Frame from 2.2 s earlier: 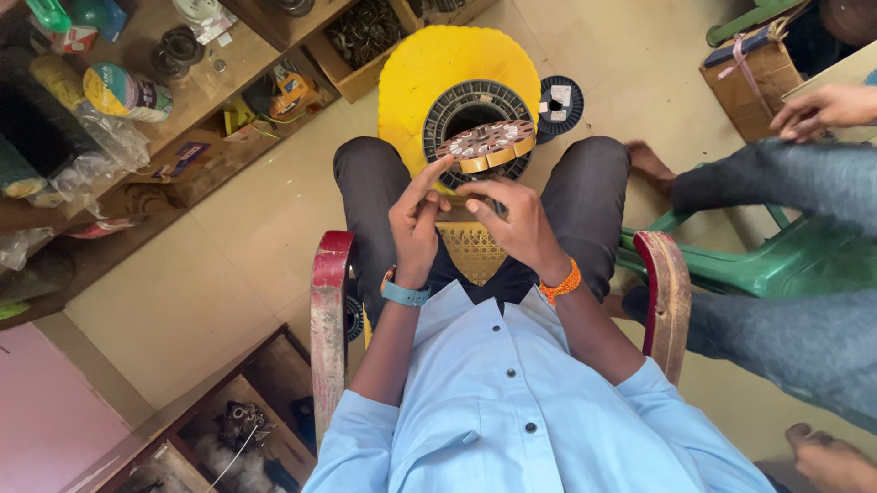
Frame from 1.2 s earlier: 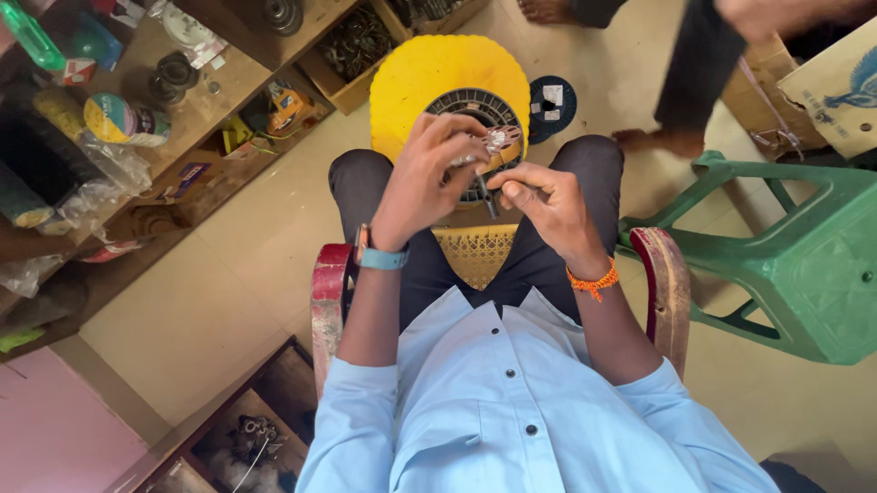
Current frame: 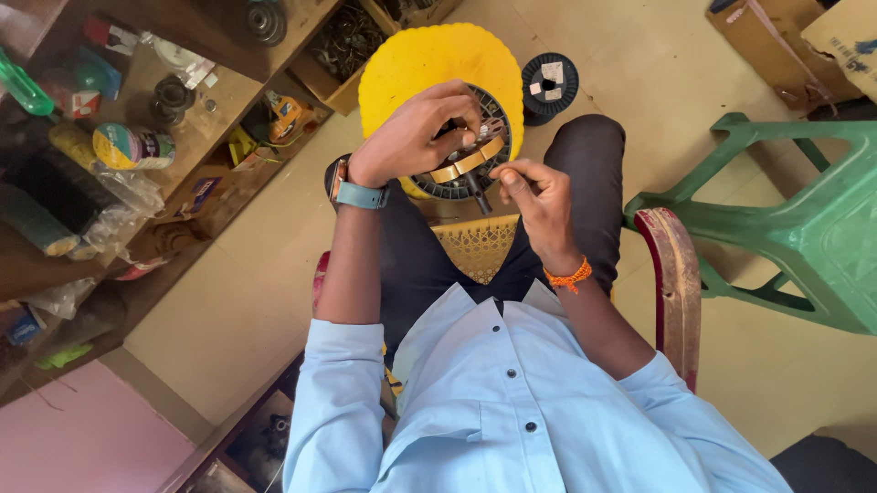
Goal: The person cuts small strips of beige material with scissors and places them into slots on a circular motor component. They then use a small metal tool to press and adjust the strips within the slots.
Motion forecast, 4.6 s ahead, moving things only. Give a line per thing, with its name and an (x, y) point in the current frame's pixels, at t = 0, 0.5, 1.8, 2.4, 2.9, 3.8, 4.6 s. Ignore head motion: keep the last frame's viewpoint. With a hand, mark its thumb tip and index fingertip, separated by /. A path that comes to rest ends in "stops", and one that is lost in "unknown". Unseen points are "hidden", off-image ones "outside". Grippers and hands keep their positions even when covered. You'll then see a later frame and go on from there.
left hand: (472, 142)/(471, 132) (460, 134)/(460, 122) (432, 170)/(440, 142) (419, 148)/(440, 128) (447, 213)/(459, 203) (441, 169)/(440, 162) (452, 180)/(457, 139)
right hand: (504, 171)/(493, 177) (483, 198)/(481, 192) (523, 221)/(517, 214) (457, 250)/(448, 241) (448, 256)/(440, 247) (459, 114)/(462, 111) (523, 81)/(522, 86)

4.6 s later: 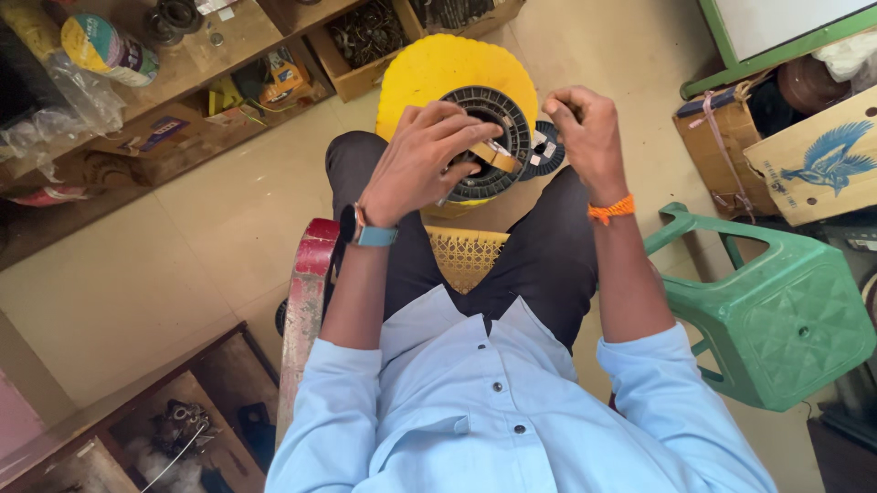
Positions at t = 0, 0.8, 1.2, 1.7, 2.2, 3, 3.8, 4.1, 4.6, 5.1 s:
left hand: (474, 171)/(495, 131) (477, 159)/(489, 137) (463, 183)/(476, 153) (458, 161)/(455, 158) (456, 156)/(455, 165) (454, 156)/(454, 161) (467, 144)/(468, 114) (465, 144)/(467, 124) (466, 155)/(469, 124) (479, 158)/(472, 130)
right hand: (552, 104)/(548, 110) (472, 193)/(475, 188) (469, 209)/(470, 202) (494, 132)/(495, 129) (496, 124)/(498, 118) (496, 122)/(497, 116) (491, 123)/(497, 115) (489, 141)/(493, 133) (496, 129)/(500, 119) (494, 122)/(496, 115)

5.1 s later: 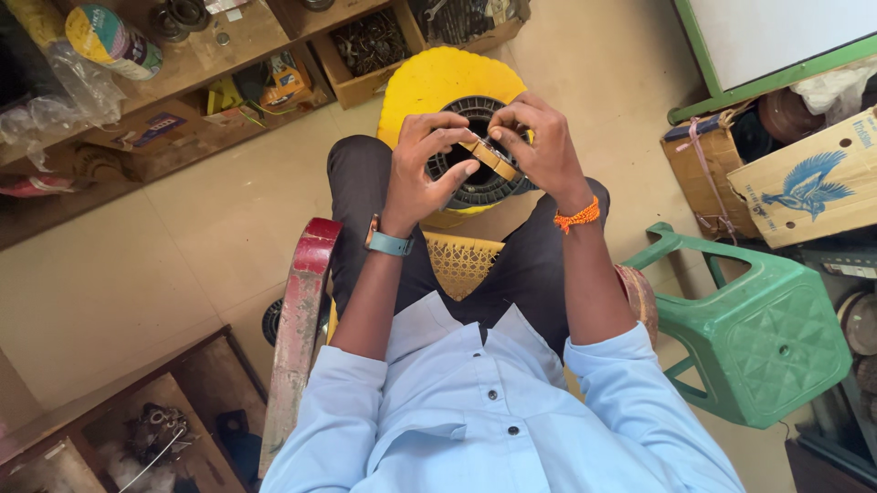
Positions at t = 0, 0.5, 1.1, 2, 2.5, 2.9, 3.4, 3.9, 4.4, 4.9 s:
left hand: (479, 164)/(473, 138) (475, 169)/(470, 168) (468, 161)/(461, 167) (481, 169)/(492, 147) (478, 166)/(490, 147) (475, 169)/(488, 148) (476, 166)/(488, 148) (483, 167)/(497, 117) (465, 198)/(477, 183) (460, 173)/(458, 168)
right hand: (494, 132)/(497, 126) (494, 138)/(496, 130) (503, 126)/(507, 123) (538, 167)/(537, 164) (489, 190)/(492, 183) (487, 191)/(491, 184) (488, 192)/(491, 184) (475, 195)/(474, 186) (472, 205)/(472, 198) (494, 159)/(498, 153)

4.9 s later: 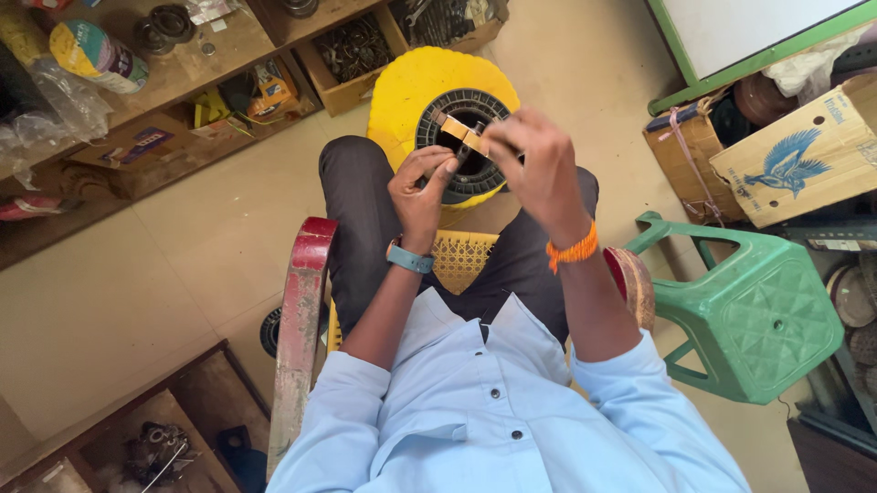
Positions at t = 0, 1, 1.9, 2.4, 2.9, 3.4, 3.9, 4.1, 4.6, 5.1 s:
left hand: (453, 163)/(450, 158) (471, 159)/(481, 125) (468, 157)/(478, 131) (462, 159)/(475, 134) (463, 158)/(473, 133) (457, 195)/(471, 180) (442, 163)/(445, 160) (445, 160)/(447, 159) (460, 163)/(460, 129) (466, 159)/(476, 135)
right hand: (487, 143)/(490, 137) (539, 105)/(544, 103) (519, 166)/(518, 165) (505, 183)/(507, 180) (460, 194)/(460, 188) (466, 209)/(469, 201) (494, 141)/(495, 137) (486, 111)/(490, 107) (504, 106)/(506, 103) (546, 132)/(547, 131)

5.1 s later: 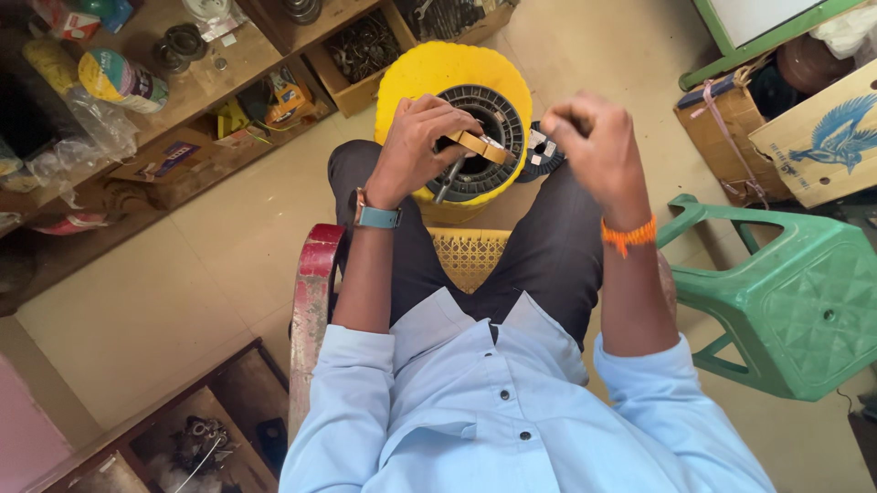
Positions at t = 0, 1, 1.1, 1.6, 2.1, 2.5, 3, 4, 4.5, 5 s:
left hand: (469, 156)/(477, 131) (471, 199)/(470, 182) (469, 185)/(466, 175) (460, 160)/(459, 156) (461, 166)/(449, 133) (480, 155)/(483, 132) (477, 153)/(481, 129) (460, 156)/(463, 147) (470, 152)/(469, 143) (450, 156)/(439, 132)
right hand: (550, 123)/(552, 121) (468, 215)/(465, 211) (467, 218)/(470, 211) (492, 106)/(492, 99) (531, 100)/(530, 94) (562, 136)/(560, 127) (478, 198)/(475, 202) (482, 116)/(480, 109) (506, 113)/(505, 105) (533, 119)/(530, 111)

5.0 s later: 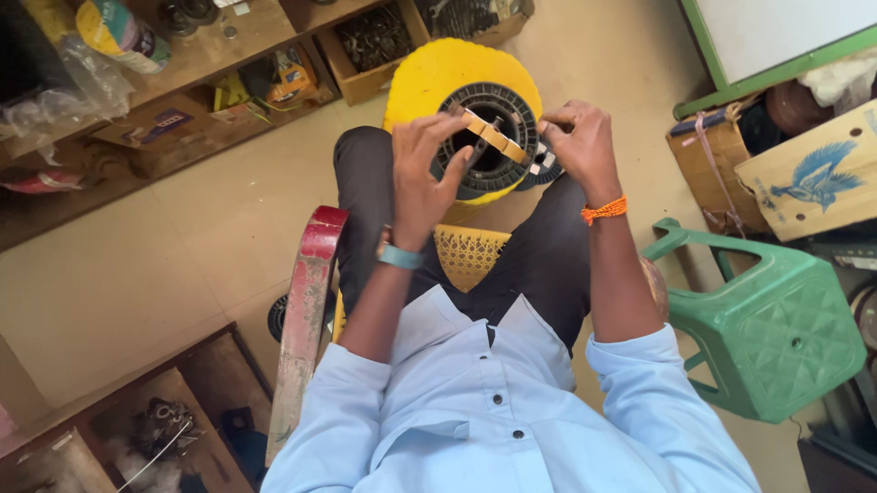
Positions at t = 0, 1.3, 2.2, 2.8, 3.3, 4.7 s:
left hand: (466, 150)/(460, 125) (459, 144)/(476, 123) (478, 143)/(477, 140) (490, 142)/(502, 135) (498, 141)/(506, 124) (454, 144)/(455, 134)
right hand: (545, 126)/(542, 118) (477, 204)/(471, 203) (525, 109)/(524, 102) (563, 162)/(561, 153) (479, 196)/(472, 194) (529, 110)/(528, 102)

